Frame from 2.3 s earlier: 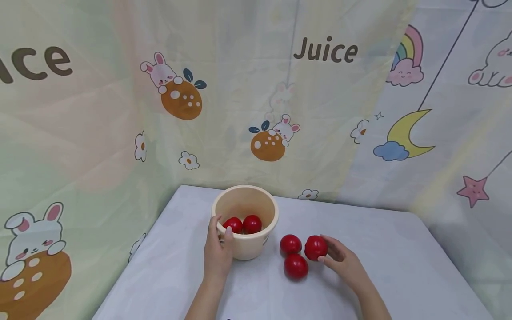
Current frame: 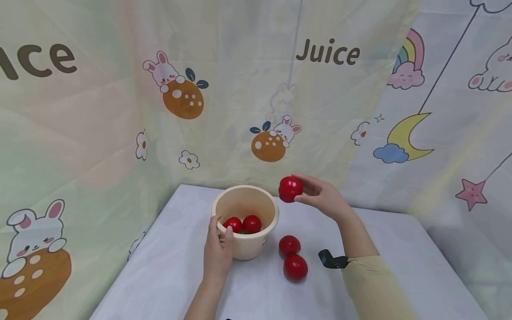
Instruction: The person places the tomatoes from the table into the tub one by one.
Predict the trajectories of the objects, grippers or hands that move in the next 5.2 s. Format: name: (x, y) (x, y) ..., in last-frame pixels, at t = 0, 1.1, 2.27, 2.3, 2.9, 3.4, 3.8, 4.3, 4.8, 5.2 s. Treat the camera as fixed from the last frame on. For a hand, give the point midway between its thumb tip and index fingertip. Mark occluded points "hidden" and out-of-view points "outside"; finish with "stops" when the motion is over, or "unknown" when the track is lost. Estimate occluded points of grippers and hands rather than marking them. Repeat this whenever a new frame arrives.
red tomato: (290, 189) (256, 191) (241, 206) (241, 206) (237, 211) (242, 223) stops
right hand: (296, 188) (259, 189) (242, 204) (242, 204) (239, 211) (239, 211) (239, 210) (251, 200) (280, 204) (297, 228)

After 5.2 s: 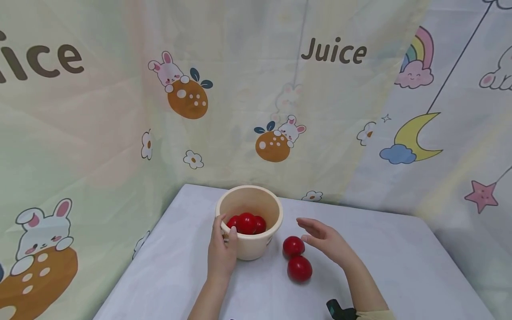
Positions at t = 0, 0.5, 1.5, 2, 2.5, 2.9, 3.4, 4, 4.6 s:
red tomato: (299, 269) (299, 269) (300, 269) (300, 269) (302, 269) (307, 266) (308, 263) (309, 251) (309, 236)
right hand: (301, 229) (306, 254) (303, 268) (304, 269) (306, 269) (312, 264) (313, 261) (315, 250) (316, 236)

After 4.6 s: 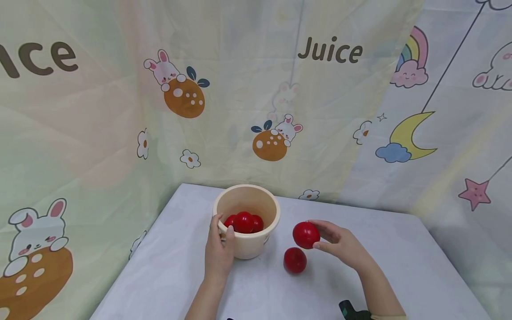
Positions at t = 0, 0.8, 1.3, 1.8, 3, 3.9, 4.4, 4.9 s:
red tomato: (306, 235) (305, 207) (296, 200) (280, 194) (251, 203) (251, 215) (256, 227) (256, 227)
right hand: (313, 234) (312, 207) (302, 199) (286, 192) (253, 201) (251, 212) (248, 209) (254, 202)

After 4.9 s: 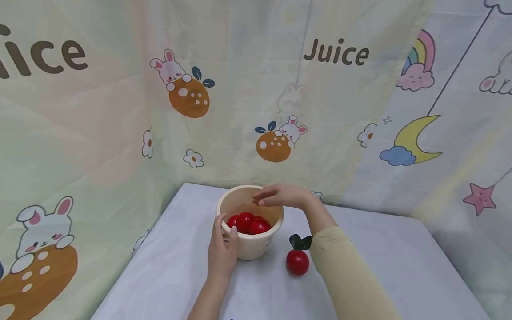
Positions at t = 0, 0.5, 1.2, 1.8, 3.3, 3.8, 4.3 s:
red tomato: (298, 262) (298, 262) (298, 262) (298, 262) (298, 261) (300, 255) (301, 247)
right hand: (257, 203) (281, 204) (299, 229) (300, 248) (298, 258) (301, 251) (302, 244)

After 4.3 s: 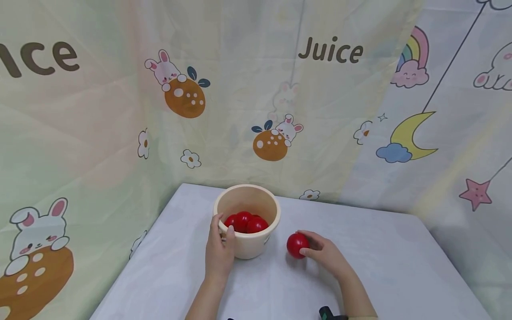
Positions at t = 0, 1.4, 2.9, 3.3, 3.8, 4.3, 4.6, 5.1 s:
red tomato: (298, 245) (296, 203) (258, 197) (253, 200) (252, 208) (252, 207) (260, 210) (260, 210)
right hand: (299, 242) (299, 200) (259, 193) (253, 196) (250, 205) (250, 201) (253, 201) (293, 211)

